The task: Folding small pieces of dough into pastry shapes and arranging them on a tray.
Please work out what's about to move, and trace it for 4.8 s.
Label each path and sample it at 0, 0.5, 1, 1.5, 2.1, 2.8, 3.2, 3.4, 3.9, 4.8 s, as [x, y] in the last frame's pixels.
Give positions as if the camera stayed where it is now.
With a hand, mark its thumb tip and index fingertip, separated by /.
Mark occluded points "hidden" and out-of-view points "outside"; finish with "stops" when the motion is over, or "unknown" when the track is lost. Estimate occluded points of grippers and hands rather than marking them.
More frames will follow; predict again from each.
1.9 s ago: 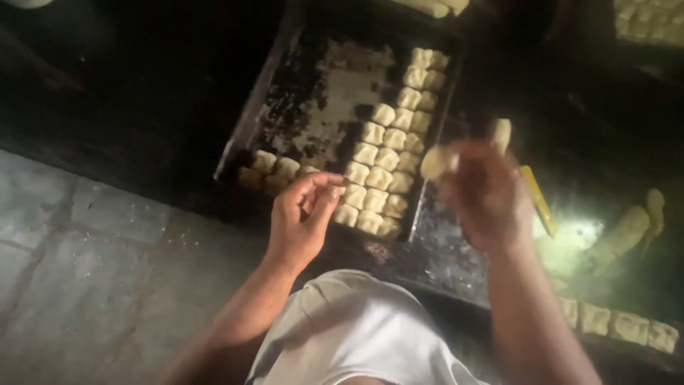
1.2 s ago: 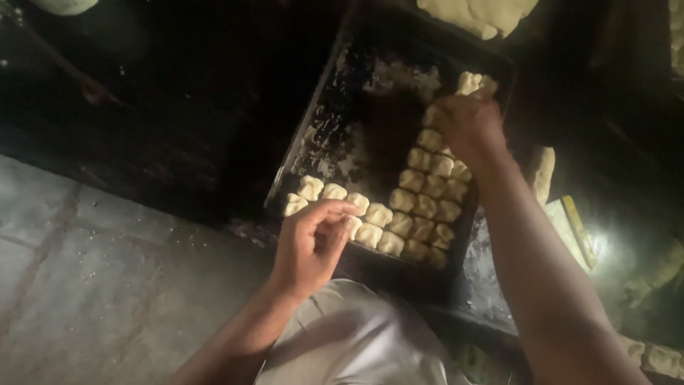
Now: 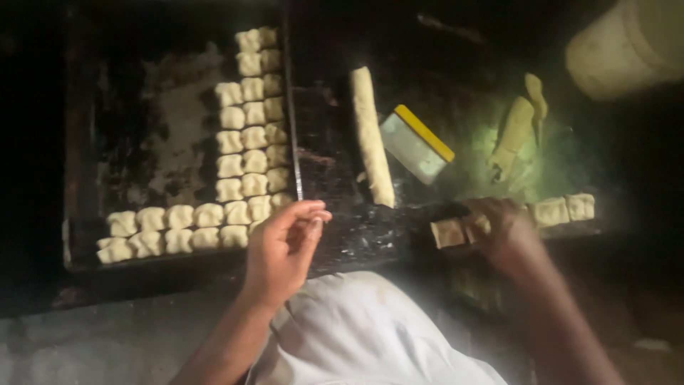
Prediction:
small dough piece: [449, 232] [401, 230] [368, 218] [382, 221] [385, 224] [435, 221] [425, 215] [392, 210] [389, 209] [307, 156]
left hand: [314, 222]/[318, 206] [401, 239]/[398, 227] [367, 222]/[369, 210] [383, 241]/[388, 229] [377, 219]/[378, 203] [421, 227]/[425, 203] [418, 218]/[416, 202] [389, 213]/[384, 193] [387, 211]/[381, 189] [343, 226]/[340, 219]
right hand: [478, 219]/[469, 204] [451, 209]/[446, 199] [482, 169]/[477, 167] [380, 212]/[384, 192] [398, 243]/[397, 237] [424, 252]/[435, 227] [433, 238]/[437, 234] [456, 209]/[451, 201] [493, 174]/[485, 175] [278, 231]/[259, 215]

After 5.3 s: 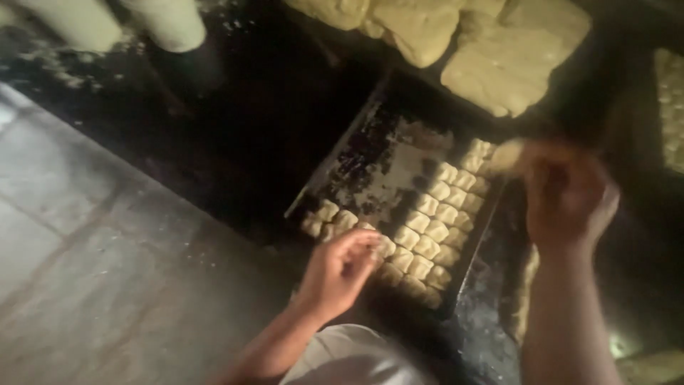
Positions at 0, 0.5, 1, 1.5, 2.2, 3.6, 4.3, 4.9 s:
small dough piece: [507, 156] [479, 163] [478, 159] [479, 154] [476, 160] stops
small dough piece: hidden hidden hidden hidden outside outside [491, 289] [491, 305]
left hand: [380, 256]/[383, 239] [374, 255]/[378, 242] [368, 255]/[373, 246] [389, 261]/[393, 253] [483, 330]/[489, 315] outside/[604, 374] [498, 293]/[498, 272] [493, 303]/[495, 290]
right hand: [535, 156]/[532, 165] [479, 161]/[489, 152] [494, 162]/[494, 148] [482, 166]/[481, 154] outside outside [483, 381]/[483, 376] [486, 344]/[507, 335]

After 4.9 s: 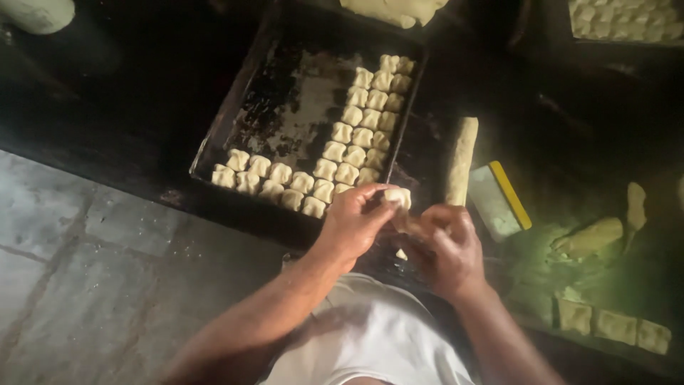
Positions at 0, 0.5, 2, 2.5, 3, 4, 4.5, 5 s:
small dough piece: [398, 205] [369, 209] [369, 69] stops
small dough piece: [575, 315] [575, 315] [575, 315] [575, 315] [518, 339] [504, 297] [476, 287] [454, 262]
left hand: [397, 202]/[400, 191] [360, 211]/[354, 168] [291, 227]/[290, 214] [361, 234]/[368, 224] [484, 321]/[491, 292] [493, 309]/[496, 269] [461, 284]/[467, 270] [436, 265]/[439, 257]
right hand: [401, 240]/[409, 224] [385, 208]/[380, 201] [405, 37]/[394, 38] [605, 266]/[599, 250] [518, 346]/[521, 328] [501, 287]/[497, 279] [487, 289]/[485, 280] [454, 269]/[456, 232]

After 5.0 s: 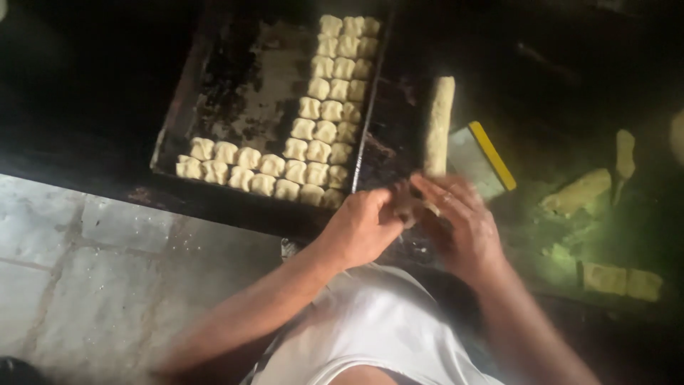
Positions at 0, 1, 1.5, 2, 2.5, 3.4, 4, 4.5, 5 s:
small dough piece: [411, 206] [287, 141] [275, 147] [262, 144] [279, 139] stops
small dough piece: [604, 278] [604, 278] [604, 278] [604, 278] [594, 266] [495, 229] [457, 223] [400, 187] [441, 202]
torn dough scrap: hidden hidden hidden hidden hidden hidden [478, 230] [410, 139] [410, 139]
left hand: [404, 216]/[409, 208] [235, 148]/[223, 117] [277, 153]/[279, 141] [260, 141]/[265, 134] [292, 137]/[295, 113] [473, 223]/[479, 221] [438, 226]/[426, 224] [386, 199]/[378, 196] [418, 200]/[428, 184]
right hand: [422, 217]/[418, 179] [294, 155]/[298, 136] [364, 200]/[360, 184] [426, 233]/[428, 220] [596, 271]/[599, 250] [469, 243]/[480, 231] [469, 238]/[472, 228] [436, 157]/[441, 135] [444, 222]/[456, 209]

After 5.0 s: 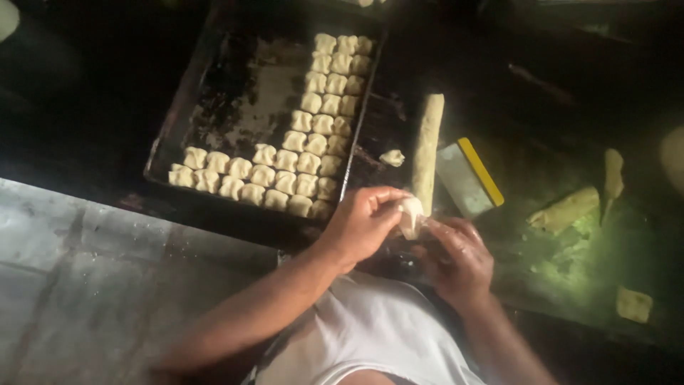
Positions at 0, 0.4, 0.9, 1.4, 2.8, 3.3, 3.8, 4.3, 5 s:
small dough piece: [410, 216] [424, 223] [379, 214] [301, 178] [272, 128] [274, 135] stops
small dough piece: [634, 305] [634, 305] [634, 305] [634, 305] [634, 305] [651, 283] [497, 272] [439, 233] [427, 229]
left hand: [399, 211]/[410, 196] [415, 217]/[421, 211] [331, 189]/[317, 145] [228, 172]/[214, 143] [270, 136]/[276, 123] [254, 120]/[256, 114] [463, 254]/[471, 224] [426, 226]/[433, 218] [424, 230]/[430, 217]
right hand: [425, 233]/[435, 221] [440, 228]/[435, 211] [398, 205]/[395, 182] [340, 192]/[346, 165] [492, 253]/[492, 245] [668, 286]/[674, 290] [504, 268]/[510, 260] [434, 253]/[444, 247] [444, 228]/[442, 221]

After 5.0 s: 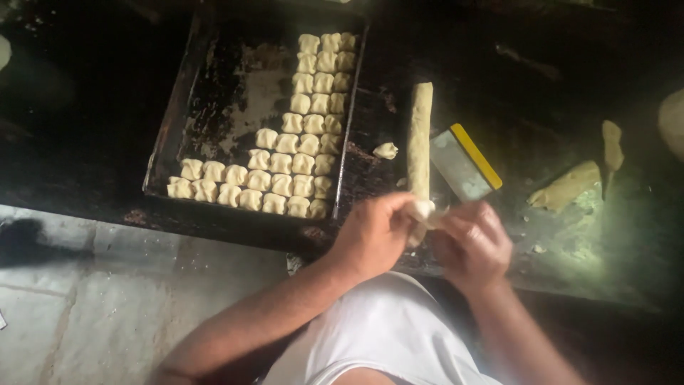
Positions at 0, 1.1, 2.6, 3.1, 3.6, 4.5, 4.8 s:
small dough piece: [421, 217] [357, 193] [299, 122] [296, 130] [295, 119] stops
long dough roll: [420, 145] [420, 145] [420, 145] [420, 145] [465, 149] [626, 245] [606, 246]
left hand: [420, 222]/[425, 209] [359, 191]/[363, 176] [232, 200]/[227, 185] [235, 204]/[230, 194] [281, 201]/[278, 187] [563, 234]/[564, 217] [558, 246]/[559, 221]
right hand: [439, 219]/[436, 211] [375, 229]/[381, 178] [310, 121]/[305, 110] [305, 131]/[308, 130] [465, 76]/[474, 52] outside [669, 266]/[670, 256]

